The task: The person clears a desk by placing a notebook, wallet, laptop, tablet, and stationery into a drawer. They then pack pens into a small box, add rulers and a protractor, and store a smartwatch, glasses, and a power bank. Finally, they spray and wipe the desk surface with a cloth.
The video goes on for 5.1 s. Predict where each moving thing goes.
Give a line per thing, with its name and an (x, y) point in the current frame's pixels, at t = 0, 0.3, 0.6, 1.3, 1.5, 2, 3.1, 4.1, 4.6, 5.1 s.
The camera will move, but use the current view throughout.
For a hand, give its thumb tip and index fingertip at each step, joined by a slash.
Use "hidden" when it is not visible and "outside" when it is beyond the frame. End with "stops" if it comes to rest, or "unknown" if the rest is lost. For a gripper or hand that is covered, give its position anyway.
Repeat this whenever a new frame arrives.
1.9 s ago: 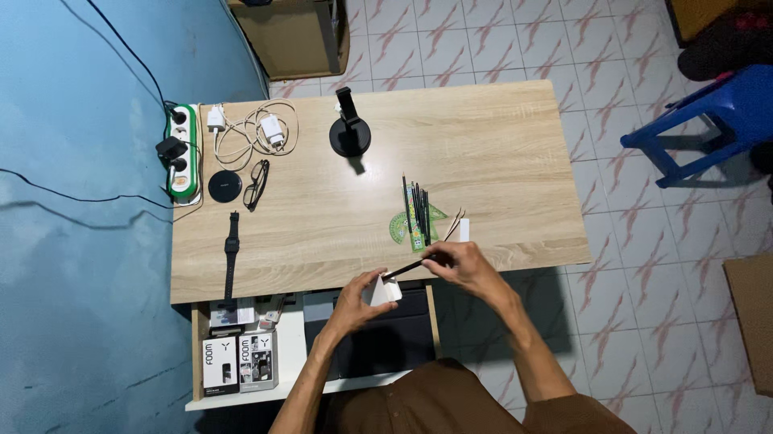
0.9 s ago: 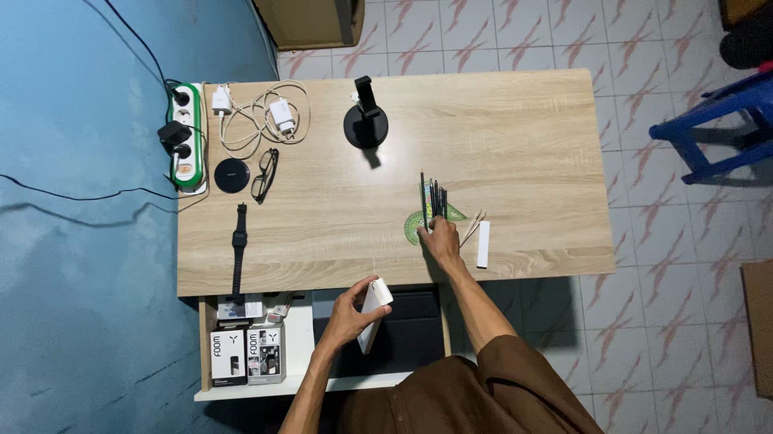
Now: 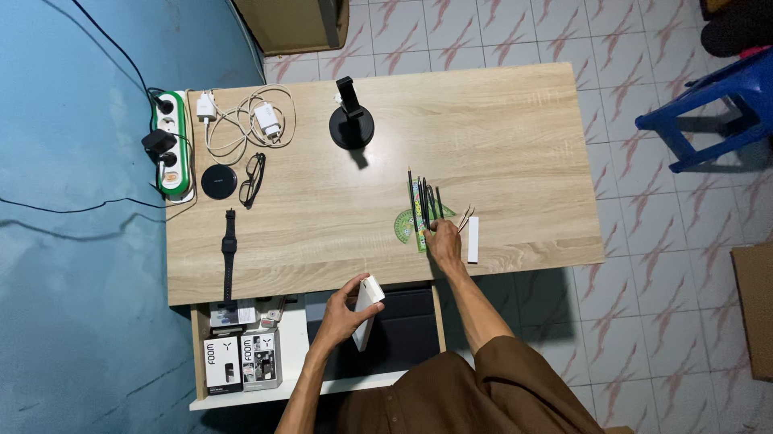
white stylus pen box: (367, 310) (367, 309) (370, 308) (370, 293) (379, 291) (379, 298) (372, 283) stops
dark pencil with pale tip: hidden hidden hidden (411, 253) (411, 280) (386, 281) hidden hidden hidden hidden
long black pencil: (412, 200) (412, 200) (412, 200) (412, 200) (412, 200) (412, 200) (409, 259) hidden hidden hidden
slim dark pen: (440, 205) (451, 202) (465, 215) (465, 215) (465, 215) (465, 215) (465, 215) (465, 215) (465, 212) (463, 206)
right hand: (424, 231)/(434, 227) (425, 226)/(435, 225) (421, 217)/(428, 216) (440, 260)/(441, 252) (431, 280)/(430, 272) (385, 282)/(381, 274) (439, 252)/(437, 244) (464, 219)/(466, 219) (455, 212)/(471, 205) (465, 200)/(468, 204)

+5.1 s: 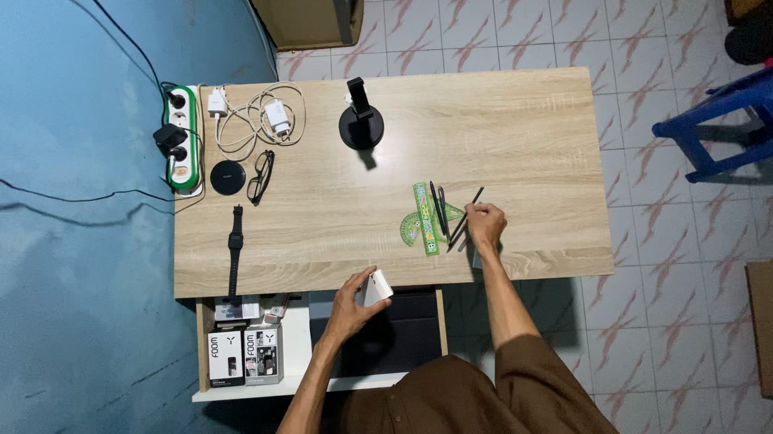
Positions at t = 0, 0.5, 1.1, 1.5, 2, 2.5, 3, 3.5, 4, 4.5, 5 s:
white stylus pen box: (377, 289) (381, 292) (364, 298) (360, 296) (367, 295) (372, 305) (359, 301) (353, 297) (367, 301) (369, 312) (380, 319)
slim dark pen: (467, 211) (403, 274) hidden hidden hidden hidden hidden hidden hidden hidden hidden
black and gray pen: (443, 213) (443, 213) (439, 214) (445, 208) (401, 288) (379, 313) hidden hidden hidden hidden hidden
black stylus: (437, 207) (437, 207) (437, 207) (437, 207) (437, 207) (437, 207) (430, 210) (424, 209) (395, 304) (394, 328) (385, 334)
left hand: (389, 305)/(375, 268) (395, 309)/(383, 268) (379, 311)/(363, 273) (374, 313)/(360, 273) (380, 311)/(367, 271) (380, 322)/(369, 282) (372, 318)/(358, 279) (366, 314)/(350, 276) (380, 318)/(364, 278) (383, 329)/(368, 288) (387, 335)/(375, 293)
right hand: (470, 205)/(473, 210) (406, 272)/(408, 270) (438, 239)/(441, 231) (444, 230)/(450, 227) (429, 280)/(425, 270) (386, 306)/(388, 299) (432, 233)/(441, 225) (440, 229)/(440, 225) (427, 291)/(421, 282) (429, 307)/(415, 297) (408, 328)/(380, 313)

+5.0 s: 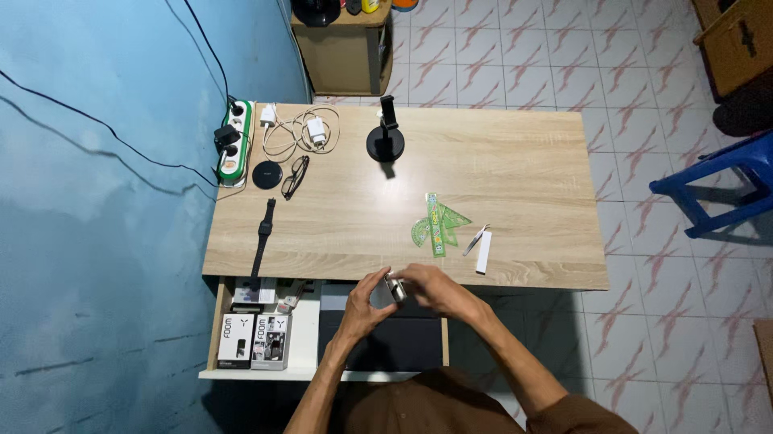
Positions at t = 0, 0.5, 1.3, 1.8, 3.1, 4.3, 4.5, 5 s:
white stylus pen box: (391, 291) (402, 288) (405, 292) (398, 296) (309, 316) stops
slim white case: (483, 252) (483, 252) (483, 252) (483, 252) (483, 252) (501, 240) (469, 243) (332, 325)
left hand: (397, 306)/(389, 266) (410, 309)/(389, 262) (413, 315)/(398, 274) (409, 315)/(398, 274) (307, 327)/(300, 322) (318, 339)/(307, 324) (321, 322)/(313, 311) (336, 326)/(338, 313)
right hand: (417, 294)/(393, 278) (411, 282)/(404, 287) (420, 285)/(411, 289) (414, 291)/(413, 284) (358, 305)/(355, 296) (493, 256)/(503, 261) (462, 267)/(464, 266) (356, 316)/(348, 307)

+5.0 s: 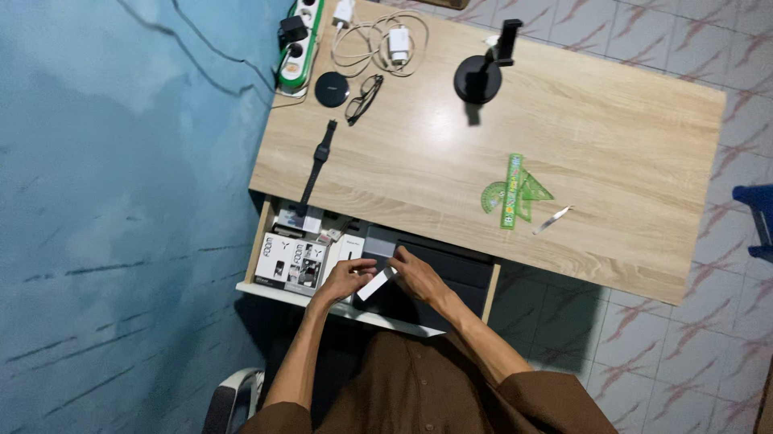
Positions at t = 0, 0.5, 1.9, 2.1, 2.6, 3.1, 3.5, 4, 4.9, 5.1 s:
slim white case: (376, 283) (334, 262) (338, 254) (328, 268) stops
green patterned ruler: (512, 190) (512, 190) (512, 190) (512, 190) (509, 193) (445, 222) (420, 224) (423, 237) (437, 235) (436, 233)
narrow green set square: (524, 210) (524, 210) (524, 210) (524, 210) (524, 210) (524, 210) (518, 202) (498, 233) (444, 245) (444, 249)
left hand: (371, 276)/(374, 262) (337, 269)/(334, 261) (328, 273)/(329, 274) (332, 271)/(330, 276) (389, 260)/(389, 256) (441, 242)/(439, 231) (415, 236)/(415, 227) (417, 249)/(418, 241) (430, 252)/(429, 237) (423, 246)/(431, 233)
right hand: (395, 275)/(389, 263) (385, 278)/(373, 252) (440, 276)/(441, 257) (474, 247)/(486, 232) (497, 226)/(515, 225) (452, 261)/(451, 260) (481, 229)/(507, 208) (486, 263)/(488, 236) (461, 278)/(458, 260) (447, 281)/(443, 261)

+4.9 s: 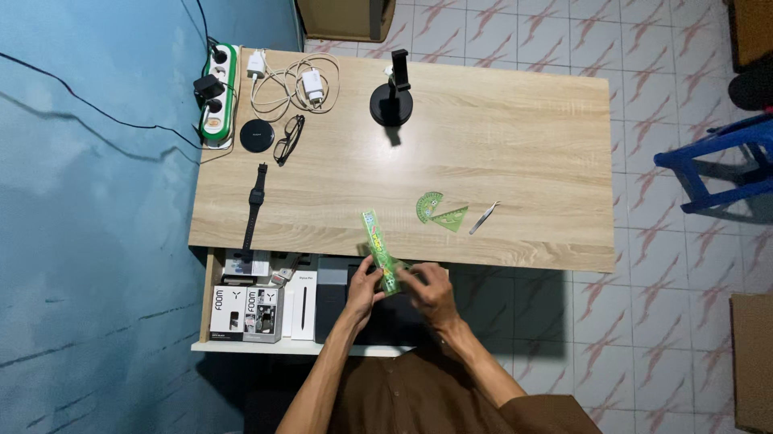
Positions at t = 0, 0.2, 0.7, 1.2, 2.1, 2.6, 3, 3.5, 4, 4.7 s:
green patterned ruler: (380, 251) (378, 249) (358, 251) (362, 247) (374, 243) (352, 240) (348, 244) (346, 258) (339, 273) (296, 291)
narrow green set square: (384, 259) (384, 262) (369, 275) (373, 271) (379, 273) (361, 268) (361, 267) (357, 271) (341, 288) (298, 304)
wide green set square: (452, 219) (452, 219) (453, 216) (442, 251) (378, 264) (358, 261) (357, 261) (357, 268) (344, 286) (300, 303)
green protractor: (428, 206) (428, 206) (428, 206) (428, 206) (428, 206) (430, 205) (414, 240) (364, 270) (349, 290) (308, 305)
left hand: (380, 269)/(378, 254) (370, 264)/(378, 251) (358, 272)/(359, 258) (361, 268)/(354, 253) (370, 269)/(371, 257) (350, 266)/(348, 252) (353, 268)/(350, 258) (357, 280)/(352, 271) (344, 299)/(342, 288) (301, 310)/(296, 295)
right hand: (412, 287)/(402, 270) (399, 292)/(390, 275) (431, 241)/(442, 215) (446, 271)/(438, 256) (385, 268)/(387, 265) (403, 251)/(423, 214) (416, 263)/(415, 253) (382, 275)/(386, 273) (353, 304)/(360, 279) (337, 314)/(339, 291)

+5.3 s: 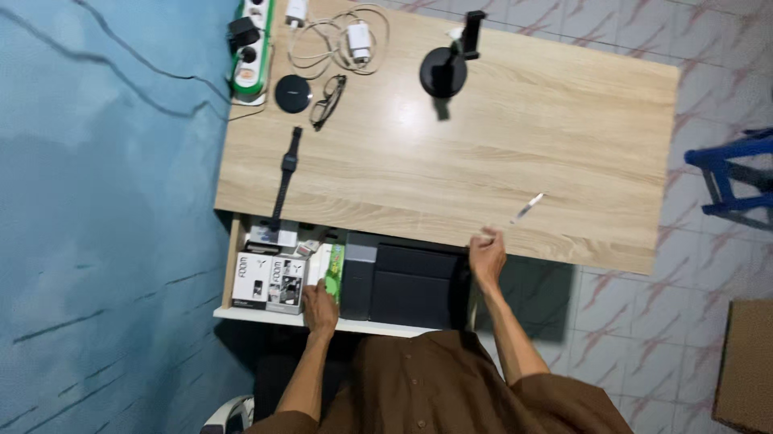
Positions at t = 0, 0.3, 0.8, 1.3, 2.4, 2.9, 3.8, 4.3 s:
metal tweezers: (528, 209) (526, 207) (469, 217) (342, 278) (315, 277) stops
black smartwatch: (290, 163) (290, 163) (290, 163) (290, 163) (290, 163) (292, 161) (407, 262) (426, 305)
left hand: (330, 294)/(322, 279) (335, 296)/(323, 275) (379, 272)/(374, 257) (349, 277)/(341, 274) (319, 301)/(318, 295) (312, 212)/(296, 196) (401, 269)/(407, 257) (404, 302)/(405, 294)
right hand: (476, 237)/(486, 229) (492, 228)/(515, 214) (470, 232)/(479, 218) (365, 291)/(363, 278) (392, 306)/(392, 290) (403, 292)/(405, 281) (415, 278)/(417, 243) (442, 306)/(444, 301)

